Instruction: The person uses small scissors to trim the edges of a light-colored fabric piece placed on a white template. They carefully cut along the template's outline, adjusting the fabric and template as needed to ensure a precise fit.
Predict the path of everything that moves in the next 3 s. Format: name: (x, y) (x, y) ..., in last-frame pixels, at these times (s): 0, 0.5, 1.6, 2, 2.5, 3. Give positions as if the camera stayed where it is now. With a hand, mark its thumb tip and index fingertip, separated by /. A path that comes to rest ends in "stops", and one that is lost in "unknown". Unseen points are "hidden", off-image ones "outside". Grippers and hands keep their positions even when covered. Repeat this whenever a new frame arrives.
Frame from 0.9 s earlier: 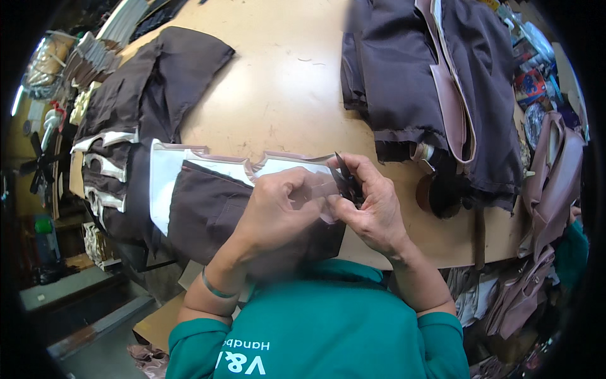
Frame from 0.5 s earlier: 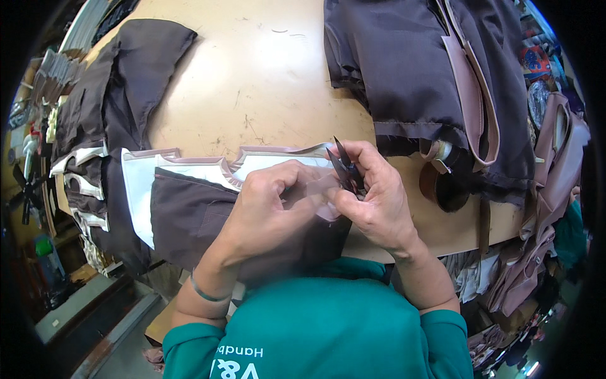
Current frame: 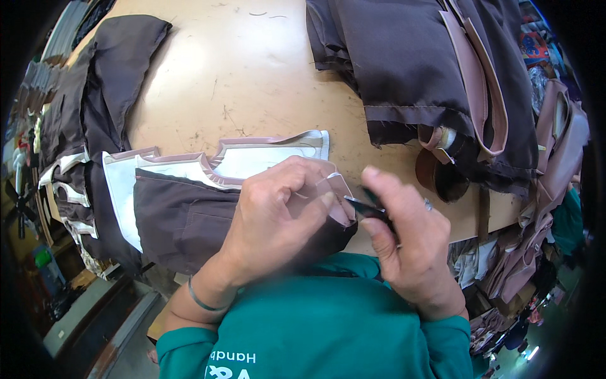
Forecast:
small black thread snips: (371, 209) (352, 203) (352, 198) (352, 199) (351, 195) (349, 194)
dark bag lining with pink and white panels: (218, 204) (223, 203) (229, 201) stops
left hand: (329, 200)/(326, 201) (332, 202)/(329, 194) (338, 207)/(334, 203) stops
right hand: (368, 217)/(371, 172) (377, 220)/(363, 186) (371, 217)/(369, 187) (380, 222)/(369, 185) (378, 218)/(369, 182) (377, 216)/(368, 184)

